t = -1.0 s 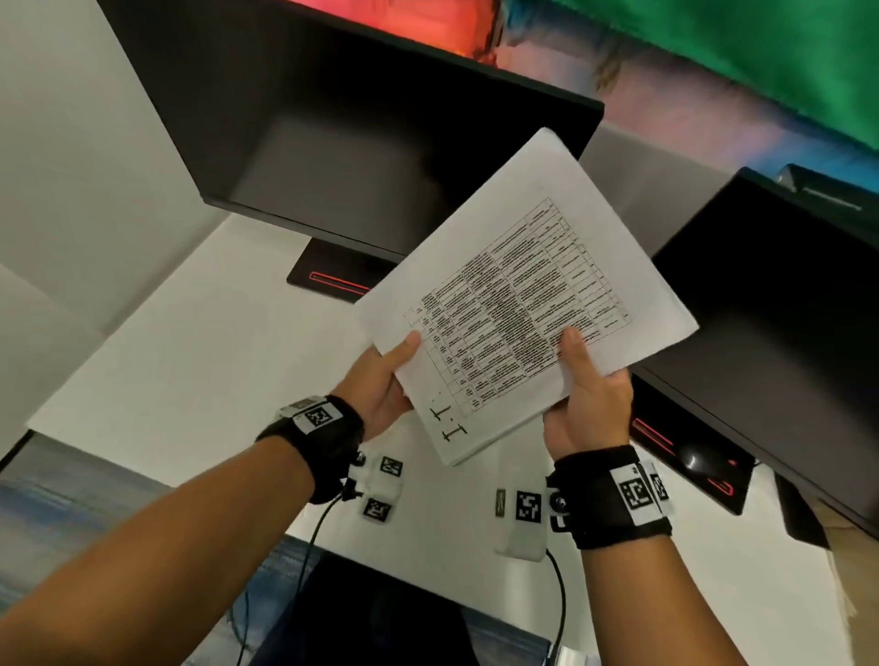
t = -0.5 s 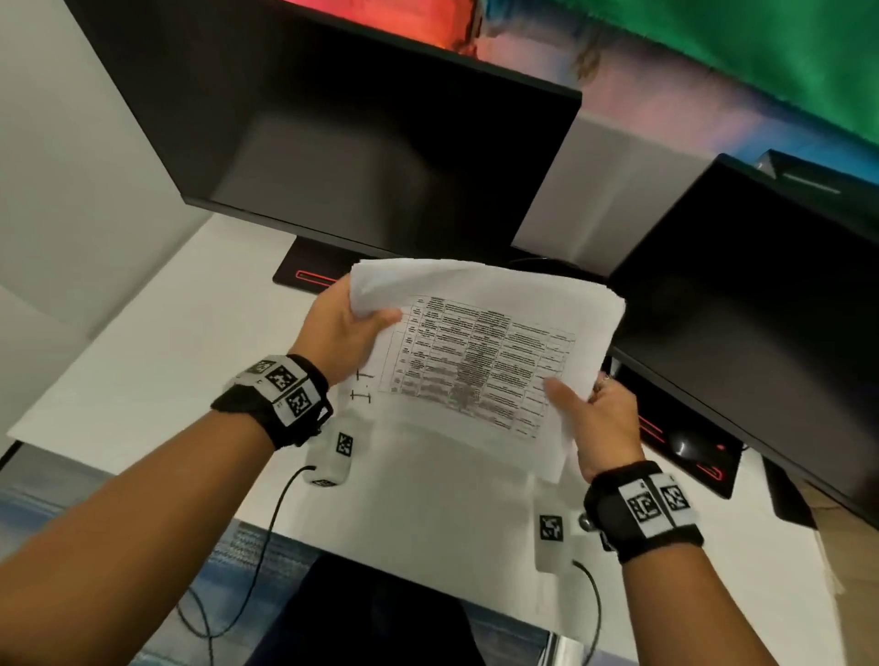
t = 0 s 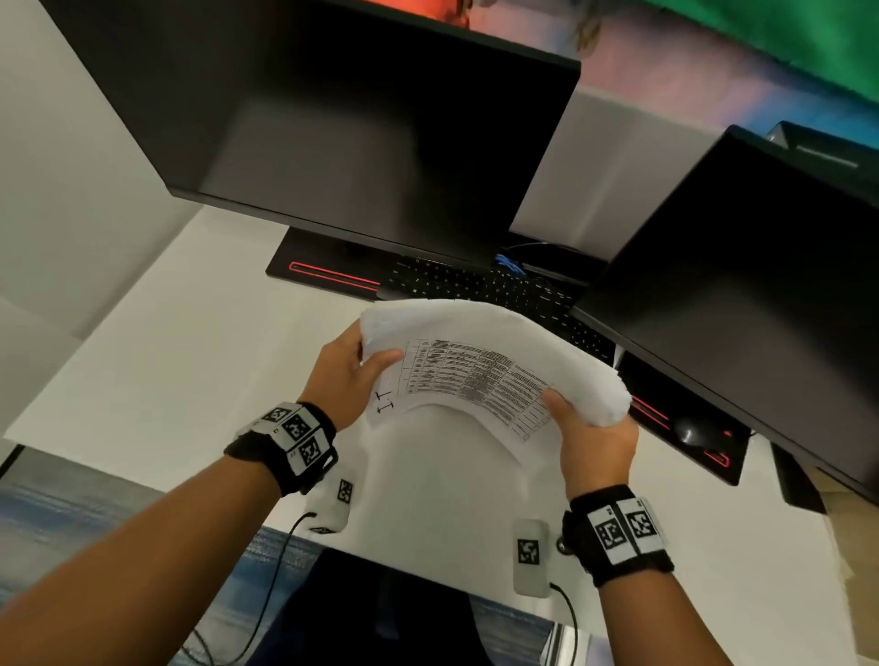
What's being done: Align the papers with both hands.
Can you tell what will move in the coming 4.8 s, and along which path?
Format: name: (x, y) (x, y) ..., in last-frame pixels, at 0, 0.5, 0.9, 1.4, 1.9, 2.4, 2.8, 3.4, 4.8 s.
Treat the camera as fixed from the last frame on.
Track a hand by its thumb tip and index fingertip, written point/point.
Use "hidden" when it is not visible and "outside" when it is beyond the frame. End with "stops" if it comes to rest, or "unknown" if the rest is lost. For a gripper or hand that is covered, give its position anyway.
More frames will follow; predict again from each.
left hand: (396, 348)/(393, 324) (387, 320)/(391, 313) (383, 313)/(394, 298) (386, 308)/(395, 292) (395, 317)/(396, 318) (409, 322)/(409, 326) (396, 311)/(390, 322) (378, 297)/(401, 296) (405, 359)/(401, 336)
right hand: (547, 392)/(576, 382) (588, 380)/(593, 372) (596, 390)/(604, 366) (607, 382)/(618, 361) (607, 401)/(613, 368) (609, 394)/(613, 365) (607, 403)/(612, 371) (608, 388)/(611, 368) (561, 405)/(572, 388)

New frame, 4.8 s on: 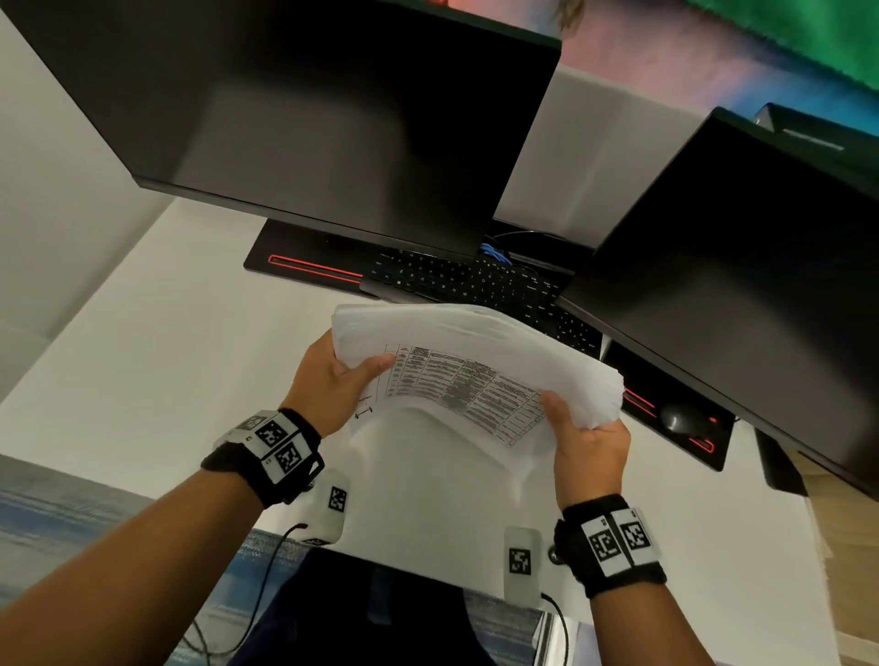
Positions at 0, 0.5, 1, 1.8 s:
stack of white printed papers: (470, 378) (444, 414) (436, 438) (293, 348)
left hand: (387, 355)/(383, 330) (380, 366)/(358, 354) (344, 398)/(355, 396) (206, 312)/(214, 304)
right hand: (547, 398)/(558, 380) (523, 403)/(534, 396) (522, 433)/(508, 432) (375, 348)/(370, 351)

